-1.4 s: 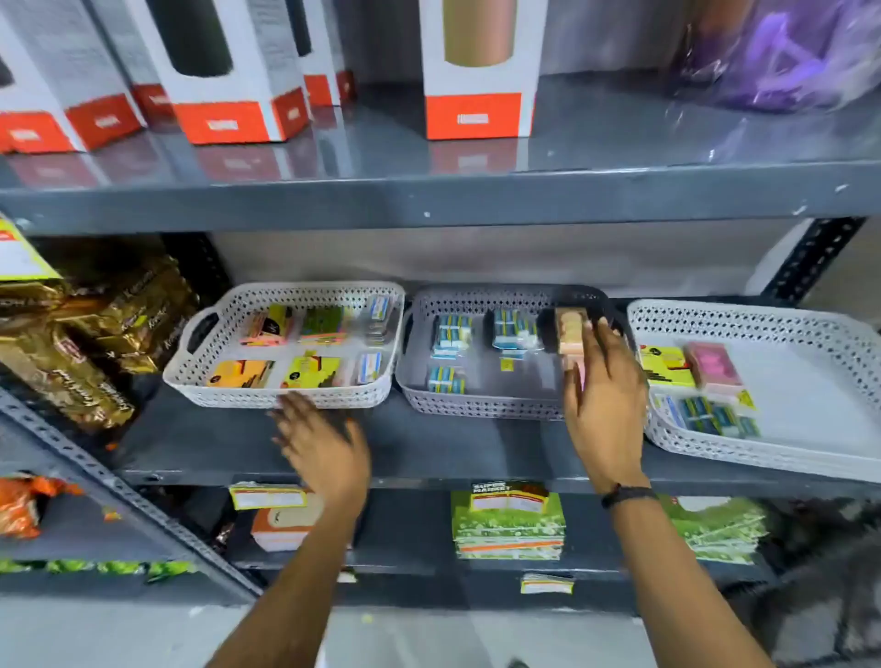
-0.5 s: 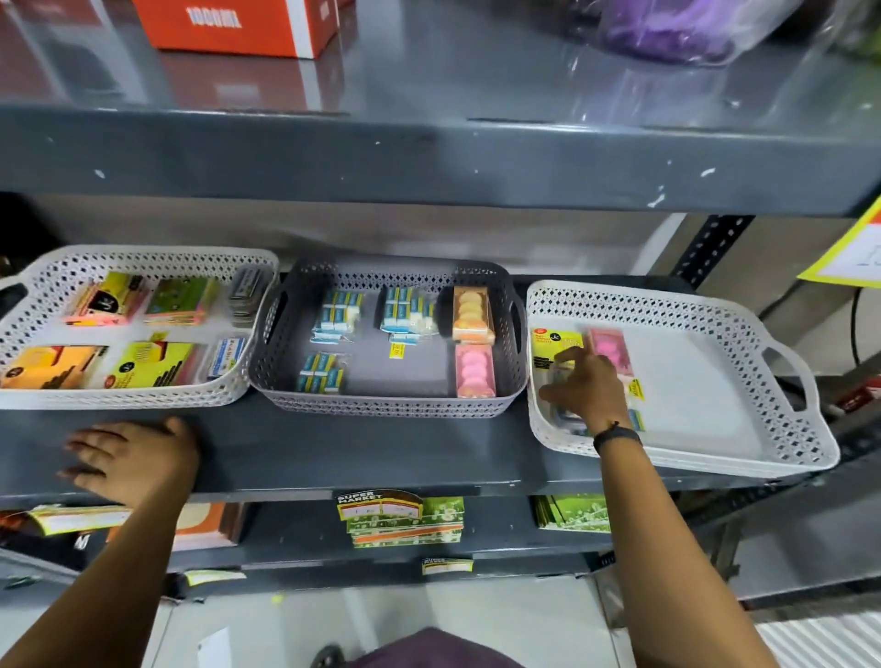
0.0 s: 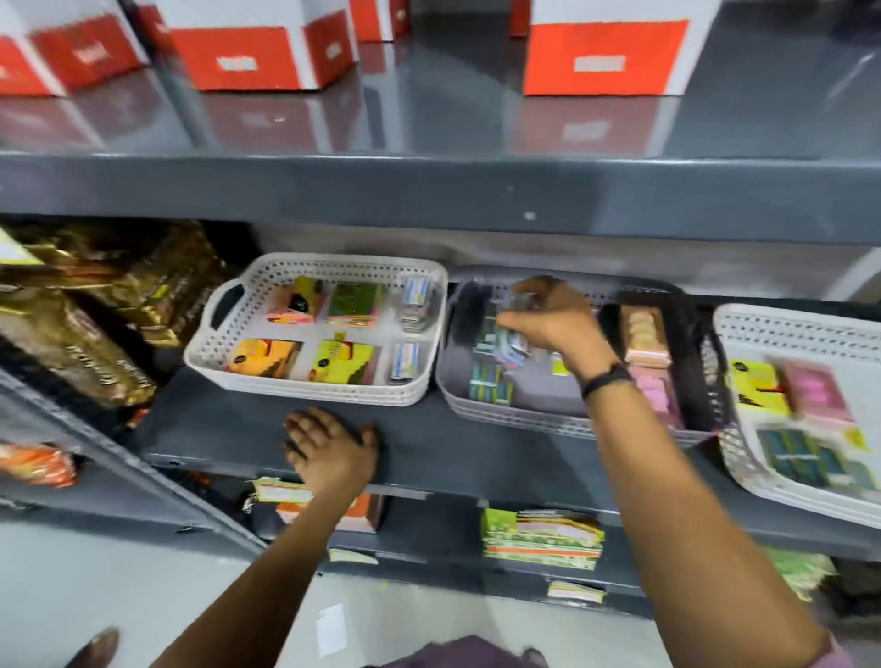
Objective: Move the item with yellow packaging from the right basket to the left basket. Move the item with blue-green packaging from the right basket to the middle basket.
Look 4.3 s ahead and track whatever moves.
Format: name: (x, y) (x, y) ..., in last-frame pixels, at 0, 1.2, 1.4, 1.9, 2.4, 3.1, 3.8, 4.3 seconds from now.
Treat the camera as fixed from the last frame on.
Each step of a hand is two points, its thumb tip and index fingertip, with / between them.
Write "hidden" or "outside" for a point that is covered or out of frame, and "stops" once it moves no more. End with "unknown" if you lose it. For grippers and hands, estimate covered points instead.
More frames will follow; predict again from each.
yellow packet: (758, 386) (742, 383) (737, 375) (735, 388) (654, 332) (326, 362) (346, 363) (346, 363)
small clear blue-white pack: (513, 340) (407, 352) stops
left hand: (367, 425)/(309, 412) (371, 417)/(311, 413) (369, 419)/(309, 414) (369, 417)/(310, 413) (370, 421)/(310, 409) (382, 421)/(318, 406) (568, 467)/(503, 423) (574, 470)/(506, 428)
right hand: (497, 317)/(512, 298) (748, 365)/(737, 359) (722, 394)/(720, 366) (739, 404)/(741, 388) (694, 356)/(652, 317) (335, 375)/(347, 368) (766, 410)/(748, 388) (798, 461)/(809, 415)

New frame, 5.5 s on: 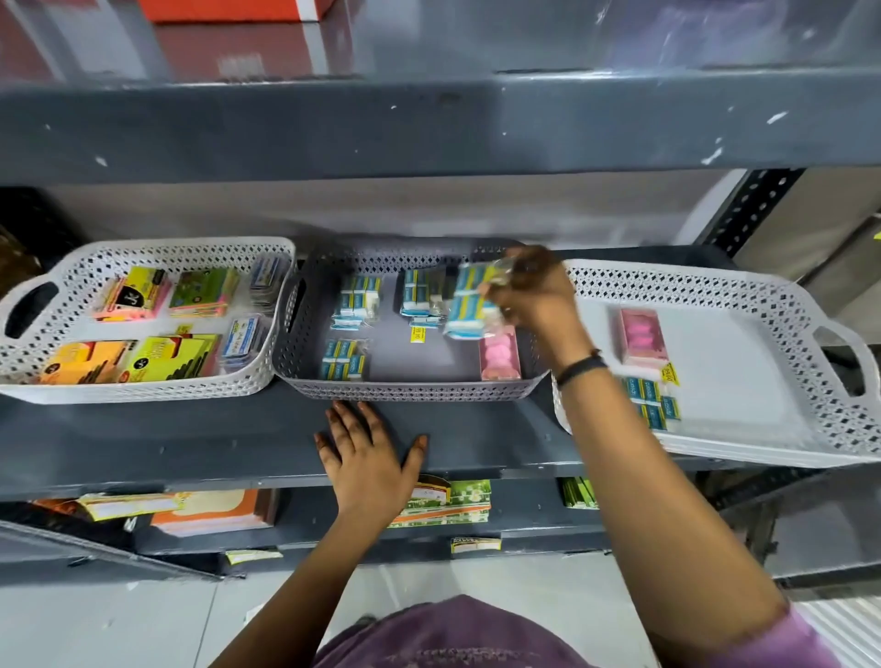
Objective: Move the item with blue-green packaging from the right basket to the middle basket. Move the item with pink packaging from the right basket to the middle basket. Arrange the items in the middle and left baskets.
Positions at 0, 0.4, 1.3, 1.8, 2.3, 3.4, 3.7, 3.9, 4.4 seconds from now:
blue-green striped pack: (472, 299) (426, 357) (429, 360) (429, 360) hidden hidden hidden hidden hidden
blue-green striped pack: (651, 402) (651, 402) (635, 396) (431, 336) (426, 351) stops
pink box: (641, 335) (641, 335) (641, 335) (641, 335) (641, 335) (494, 345) (501, 349) (506, 357) (498, 348)
left hand: (420, 434)/(357, 398) (421, 434)/(357, 399) (418, 433)/(357, 399) (421, 434)/(357, 399) (422, 436)/(359, 402) (406, 432)/(367, 429) (471, 301)/(478, 323) (496, 308)/(498, 334) (415, 277)/(405, 292)
right hand: (484, 293)/(499, 261) (449, 345)/(449, 327) (624, 406)/(647, 375) (397, 324)/(435, 300) (474, 277)/(494, 279) (481, 355)/(507, 343) (506, 325)/(507, 331) (496, 328)/(501, 348) (500, 288)/(495, 286)

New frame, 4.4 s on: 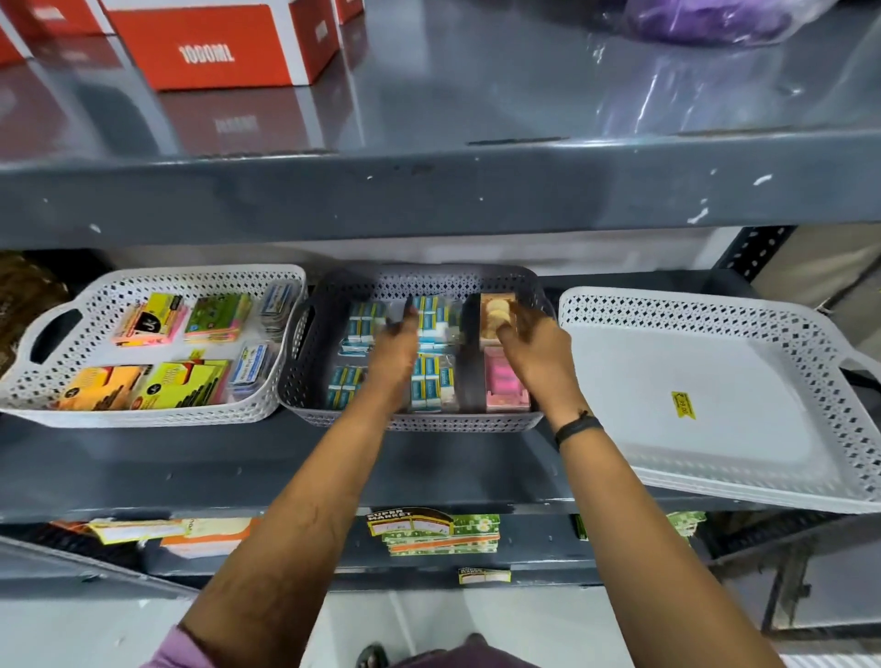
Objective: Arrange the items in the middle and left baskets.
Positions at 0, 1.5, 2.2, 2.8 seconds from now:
yellow packet: (180, 384) (180, 384) (167, 382) (158, 377)
small clear blue-white pack: (251, 365) (232, 364) hidden hidden
left hand: (419, 306)/(410, 320) (223, 321)/(253, 339) (125, 323)/(146, 375) (134, 330)/(168, 349)
right hand: (504, 319)/(500, 316) (224, 310)/(241, 324) (180, 314)/(213, 335) (190, 314)/(205, 321)

